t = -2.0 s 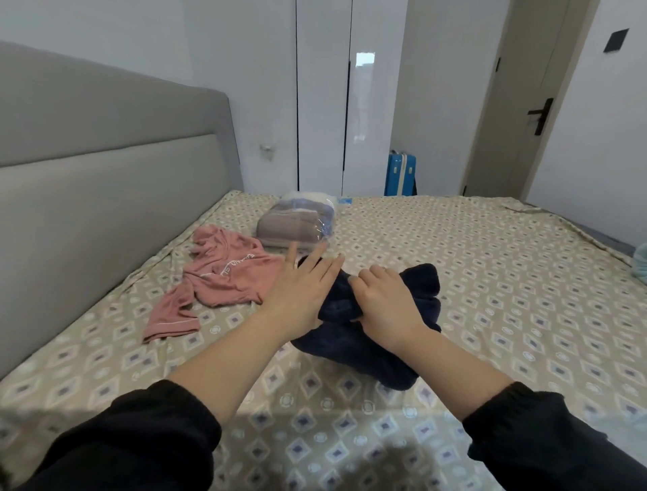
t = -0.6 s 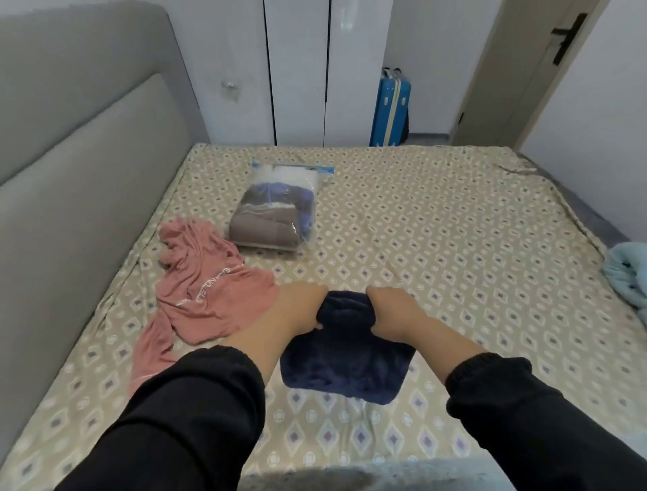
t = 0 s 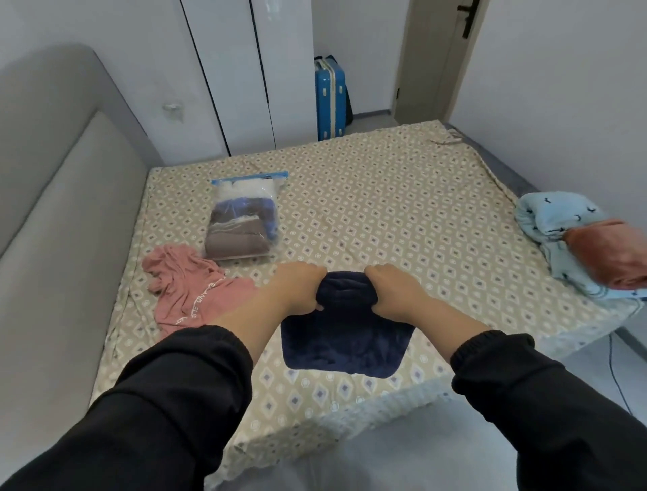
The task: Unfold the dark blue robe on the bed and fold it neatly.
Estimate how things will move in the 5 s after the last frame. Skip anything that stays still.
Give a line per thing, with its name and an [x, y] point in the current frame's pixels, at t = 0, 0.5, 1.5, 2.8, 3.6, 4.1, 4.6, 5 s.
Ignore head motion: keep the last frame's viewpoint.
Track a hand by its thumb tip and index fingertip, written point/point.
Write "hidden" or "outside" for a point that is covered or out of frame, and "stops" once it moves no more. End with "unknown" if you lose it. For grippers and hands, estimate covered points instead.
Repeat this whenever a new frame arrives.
dark blue robe: [346, 327] [519, 328] [623, 197] [588, 189] [566, 206] [572, 198] [584, 193] [577, 202]
left hand: [324, 303]/[318, 281] [492, 300]/[485, 281] [594, 178]/[570, 153] [573, 187]/[566, 173] [558, 199]/[546, 186] [558, 178]/[537, 189] [563, 182]/[547, 174] [567, 192]/[556, 181]
right hand: [375, 299]/[373, 287] [537, 314]/[529, 294] [638, 193]/[646, 190] [591, 180]/[591, 166] [561, 196]/[556, 189] [582, 187]/[580, 196] [588, 183]/[591, 178] [575, 190]/[572, 183]

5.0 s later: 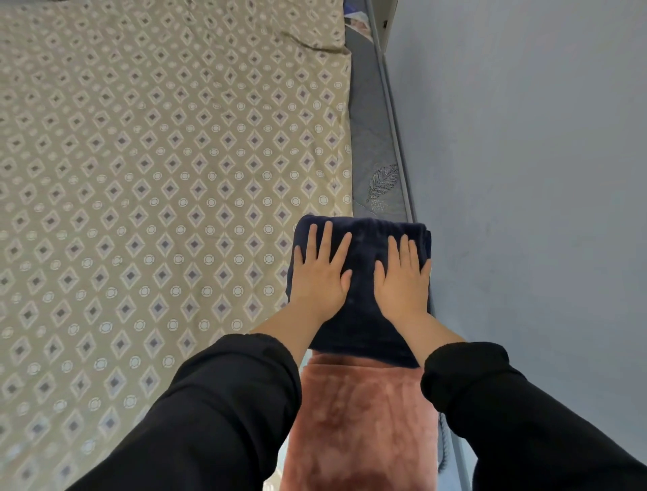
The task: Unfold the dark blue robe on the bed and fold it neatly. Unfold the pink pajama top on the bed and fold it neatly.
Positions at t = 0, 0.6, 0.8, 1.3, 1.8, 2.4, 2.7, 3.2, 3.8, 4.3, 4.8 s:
left hand: [348, 266]/[345, 231] [346, 267]/[348, 223] [345, 272]/[349, 225] [226, 313]/[212, 237] outside unknown
right hand: [380, 260]/[395, 235] [388, 263]/[411, 234] [391, 262]/[415, 228] [300, 282]/[340, 211] outside outside outside outside outside outside outside

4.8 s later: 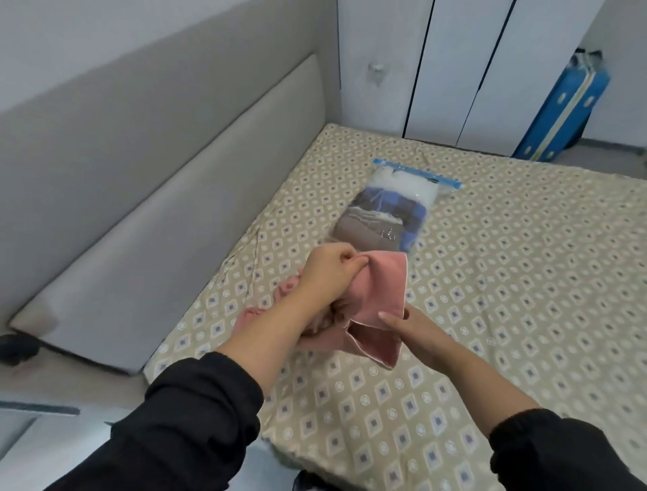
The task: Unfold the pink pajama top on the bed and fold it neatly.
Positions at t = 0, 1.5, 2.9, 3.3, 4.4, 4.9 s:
pink pajama top: [359, 309] [399, 307] [332, 365] [329, 380] [323, 394] [328, 392]
left hand: [364, 257]/[360, 264] [264, 40]/[313, 2] [343, 378]/[341, 356] [346, 381]/[344, 361] [351, 447]/[352, 418] [353, 446]/[350, 413]
right hand: [373, 316]/[366, 305] [611, 110]/[592, 120] [354, 392]/[369, 369] [361, 392]/[370, 370] [390, 445]/[384, 449] [420, 421]/[421, 415]

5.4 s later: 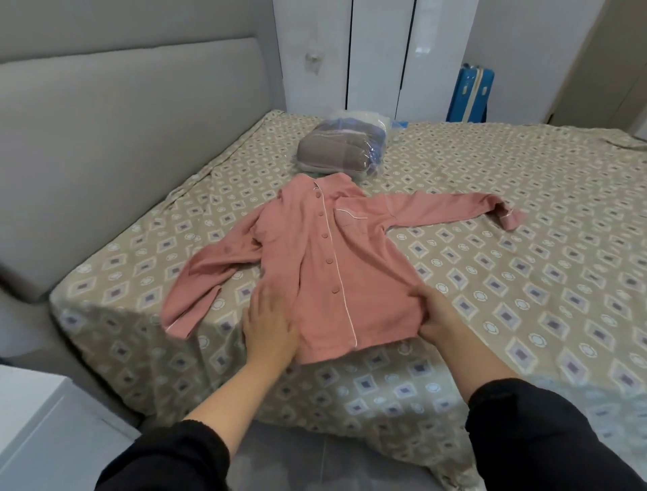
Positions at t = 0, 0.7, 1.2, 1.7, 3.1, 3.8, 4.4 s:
pink pajama top: [329, 265] [326, 276] [333, 285] [335, 279] [344, 278] [335, 282] [323, 278]
left hand: [291, 317]/[276, 284] [246, 340]/[241, 339] [224, 342]/[213, 323] [344, 331]/[335, 301] [345, 335]/[336, 301] [227, 321]/[234, 305] [96, 286]/[108, 275]
right hand: [401, 294]/[400, 291] [441, 315]/[443, 322] [439, 335]/[451, 338] [432, 314]/[438, 319] [397, 330]/[392, 303] [344, 308]/[351, 275] [272, 305]/[283, 283]

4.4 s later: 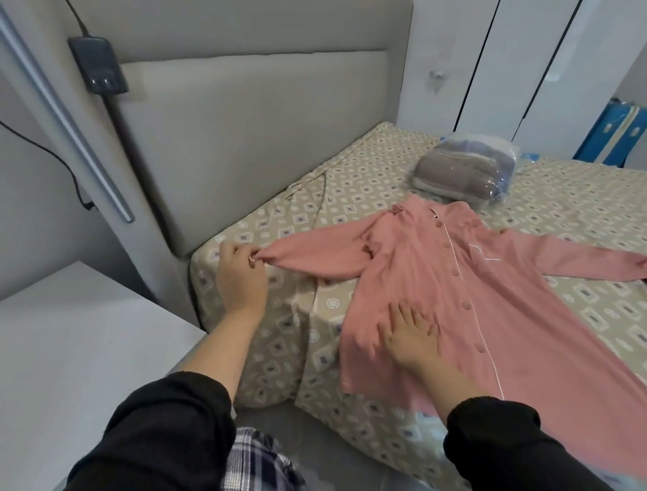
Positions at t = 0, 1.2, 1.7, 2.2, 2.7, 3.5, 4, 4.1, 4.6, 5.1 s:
pink pajama top: [460, 309] [444, 291] [445, 308] [456, 312] [466, 313] [457, 309] [453, 307] [452, 307] [437, 309] [423, 307]
left hand: [249, 260]/[260, 252] [224, 274]/[219, 281] [363, 262]/[359, 242] [353, 297]/[356, 280] [376, 307]/[380, 294] [336, 267]/[336, 253] [340, 249]/[342, 253] [340, 252]/[343, 255] [377, 262]/[371, 242] [375, 261]/[362, 238]
right hand: [384, 319]/[395, 299] [347, 287]/[356, 275] [466, 255]/[454, 284] [503, 311]/[489, 311] [577, 359]/[579, 349] [476, 318]/[486, 302] [446, 304]/[455, 284] [446, 304]/[455, 284] [448, 274]/[459, 262] [393, 222]/[397, 230]

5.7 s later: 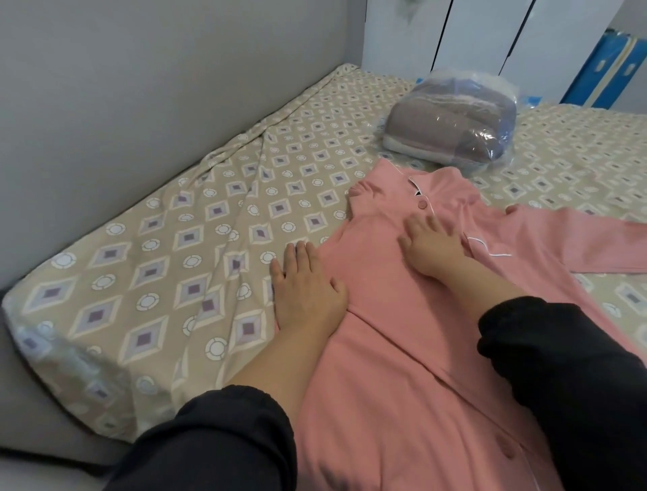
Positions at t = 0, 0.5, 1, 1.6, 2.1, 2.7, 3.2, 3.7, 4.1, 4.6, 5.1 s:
pink pajama top: [425, 329] [425, 329] [425, 329] [439, 336] [453, 352] [446, 354] [446, 354] [451, 353] [474, 363] [431, 335] [439, 339]
left hand: [329, 273]/[304, 237] [328, 274]/[314, 232] [461, 403]/[453, 347] [283, 449]/[263, 411] [244, 470]/[237, 404] [502, 327]/[485, 282] [515, 317]/[497, 269] [510, 317]/[489, 272] [504, 319]/[488, 277] [420, 301]/[435, 311] [393, 456]/[389, 426]
right hand: [400, 234]/[405, 215] [402, 320]/[404, 280] [622, 424]/[631, 384] [539, 464]/[550, 410] [545, 483]/[552, 421] [618, 366]/[607, 342] outside outside outside [581, 446]/[589, 393] [572, 440]/[577, 388]

